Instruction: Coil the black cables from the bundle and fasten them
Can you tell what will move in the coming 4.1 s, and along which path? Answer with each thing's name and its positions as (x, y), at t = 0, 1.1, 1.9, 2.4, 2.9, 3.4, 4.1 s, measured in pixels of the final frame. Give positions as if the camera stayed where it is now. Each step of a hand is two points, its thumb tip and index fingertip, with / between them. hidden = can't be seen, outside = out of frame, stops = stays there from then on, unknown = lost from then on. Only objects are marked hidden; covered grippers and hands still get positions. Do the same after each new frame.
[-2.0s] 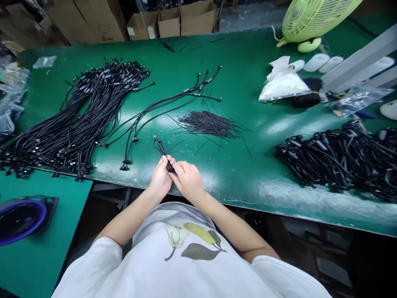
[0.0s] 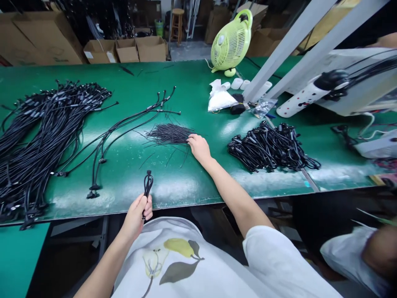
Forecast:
coiled black cable: (147, 190) (163, 179) (159, 189) (148, 186) (149, 184) (154, 176) (168, 167)
left hand: (149, 197)/(150, 204) (160, 186)/(163, 186) (160, 198)/(160, 196) (142, 181)/(156, 188) (141, 180)/(150, 189) (155, 184)/(152, 172) (179, 200)/(170, 175)
right hand: (192, 142)/(188, 141) (160, 196)/(154, 190) (158, 193)/(162, 195) (152, 175)/(155, 182) (153, 180)/(157, 184) (157, 176)/(156, 176) (180, 176)/(178, 171)

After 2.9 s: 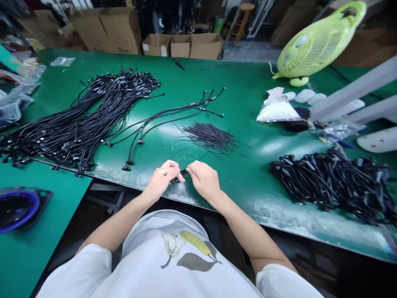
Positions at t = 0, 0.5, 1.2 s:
coiled black cable: (182, 173) (186, 167) (201, 164)
left hand: (178, 166)/(182, 177) (187, 175)/(184, 163) (205, 198)/(201, 172)
right hand: (186, 170)/(187, 175) (189, 168)/(187, 168) (211, 176)/(210, 171)

